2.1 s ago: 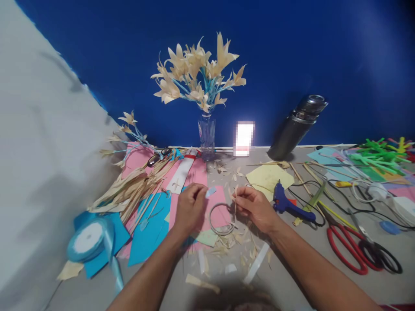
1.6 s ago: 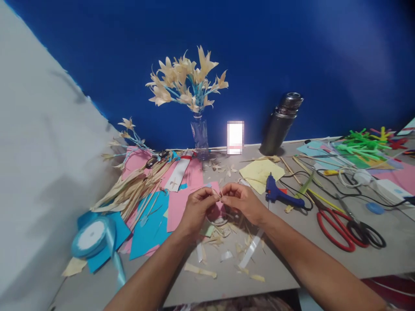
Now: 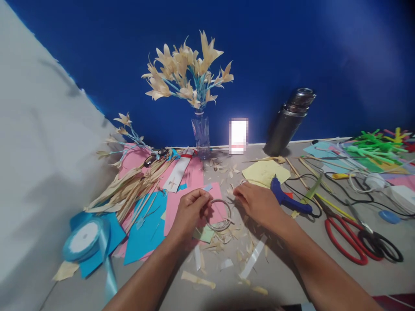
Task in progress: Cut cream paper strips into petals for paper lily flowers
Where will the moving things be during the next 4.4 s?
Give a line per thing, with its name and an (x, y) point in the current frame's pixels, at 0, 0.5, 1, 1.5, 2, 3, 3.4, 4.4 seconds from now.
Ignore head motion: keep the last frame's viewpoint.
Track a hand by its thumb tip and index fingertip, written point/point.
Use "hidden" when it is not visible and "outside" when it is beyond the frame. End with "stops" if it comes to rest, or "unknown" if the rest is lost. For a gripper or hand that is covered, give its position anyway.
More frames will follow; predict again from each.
small cream paper sliver: (232, 188) (242, 183) hidden hidden hidden hidden hidden hidden
left hand: (212, 194)/(212, 201) (217, 205)/(221, 210) stops
right hand: (237, 196)/(237, 198) (248, 189)/(247, 190) (262, 196)/(260, 197) (253, 202)/(251, 202) (244, 177)/(241, 178) (234, 180)/(232, 182) (237, 190)/(230, 189) (240, 194)/(232, 188)

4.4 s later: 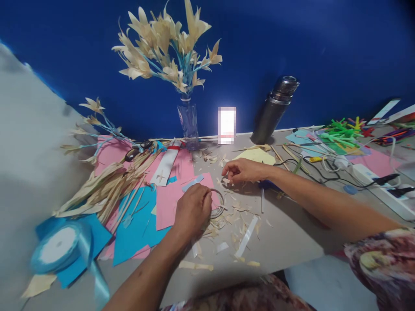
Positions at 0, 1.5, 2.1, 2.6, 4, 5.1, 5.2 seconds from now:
left hand: (209, 194)/(211, 201) (215, 200)/(218, 204) (215, 199)/(218, 204) (217, 190)/(222, 193) (232, 210)/(235, 213) (241, 223)/(244, 229) (237, 217)/(240, 222)
right hand: (231, 182)/(223, 178) (223, 153)/(220, 154) (235, 205)/(237, 208) (237, 210)/(236, 211) (241, 198)/(241, 205) (245, 201)/(243, 199) (245, 208)/(243, 207)

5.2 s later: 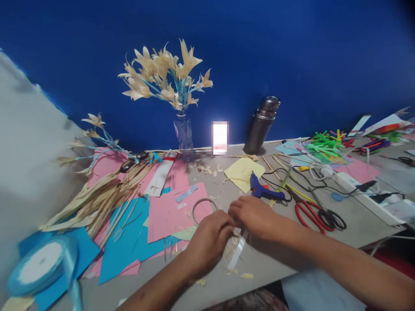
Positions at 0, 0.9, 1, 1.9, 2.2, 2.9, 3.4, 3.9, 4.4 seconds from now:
wide cream paper strip: hidden hidden hidden hidden hidden hidden (60, 183) (211, 209) (209, 205)
left hand: (229, 224)/(232, 229) (206, 193)/(209, 199) (207, 196)/(208, 202) (200, 231)/(202, 232) (206, 221)/(204, 228) (104, 186)/(91, 192) (50, 163)/(58, 169) (208, 193)/(202, 194) (191, 196)/(191, 193)
right hand: (238, 215)/(235, 215) (231, 200)/(226, 199) (229, 202)/(224, 201) (218, 188)/(220, 196) (209, 194)/(211, 198) (209, 200)/(212, 207) (208, 202)/(210, 211) (207, 202)/(216, 206) (207, 201)/(215, 207)

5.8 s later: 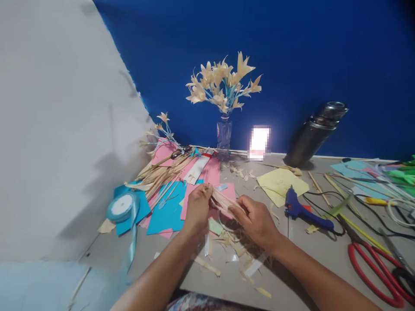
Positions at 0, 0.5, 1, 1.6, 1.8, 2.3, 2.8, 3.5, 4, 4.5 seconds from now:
wide cream paper strip: (224, 204) (227, 203) (198, 226) (233, 207) (244, 194) (233, 206) (236, 209) (239, 213) (234, 215) (231, 223)
narrow cream paper strip: hidden hidden hidden (215, 213) (193, 199) (188, 190) stops
left hand: (218, 183)/(214, 194) (208, 177)/(207, 191) (192, 171)/(194, 183) (204, 173)/(205, 180) (175, 160)/(179, 166) (231, 190)/(227, 196) (233, 188)/(228, 194) (232, 176)/(228, 191) (223, 170)/(221, 187) (232, 183)/(225, 199)
right hand: (231, 206)/(237, 214) (241, 194)/(241, 209) (232, 212)/(233, 211) (232, 203)/(236, 215) (240, 193)/(243, 203) (235, 201)/(240, 215) (235, 201)/(238, 212) (238, 203)/(242, 216) (234, 207)/(237, 219) (230, 214)/(236, 223)

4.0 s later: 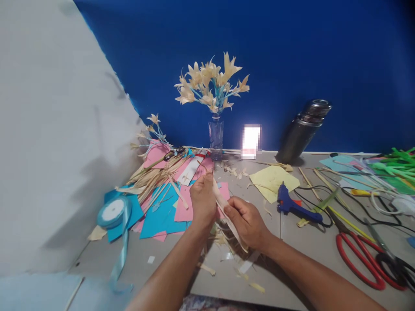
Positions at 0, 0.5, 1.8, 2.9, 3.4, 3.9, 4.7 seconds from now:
wide cream paper strip: (226, 214) (223, 222) (221, 222) (213, 220) (218, 221) (221, 227) (220, 225)
left hand: (214, 170)/(212, 187) (222, 182)/(217, 198) (233, 200)/(226, 209) (230, 204)/(220, 209) (234, 204)/(223, 210) (239, 211)/(235, 214) (233, 207)/(225, 220)
right hand: (225, 207)/(229, 218) (221, 213)/(228, 222) (233, 200)/(235, 203) (239, 192)/(245, 190) (238, 195)/(244, 193) (232, 196)/(233, 200) (240, 182)/(234, 201)

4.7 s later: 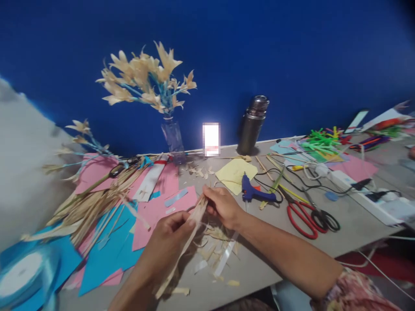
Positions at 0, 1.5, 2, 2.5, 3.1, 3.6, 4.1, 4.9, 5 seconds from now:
black-handled scissors: (322, 216) hidden (322, 211) (220, 242) (218, 248) (229, 241) (229, 236) (210, 195) (209, 194)
wide cream paper strip: (187, 239) (170, 244) (172, 247) (168, 271) (147, 279) (124, 285) (99, 292) (196, 234) (196, 231)
left hand: (199, 216)/(193, 231) (186, 214)/(176, 227) (187, 213)/(179, 228) (190, 231)/(178, 247) (169, 236)/(162, 250) (184, 209)/(182, 212) (121, 302)/(116, 302) (204, 212)/(198, 218) (203, 212)/(198, 216)

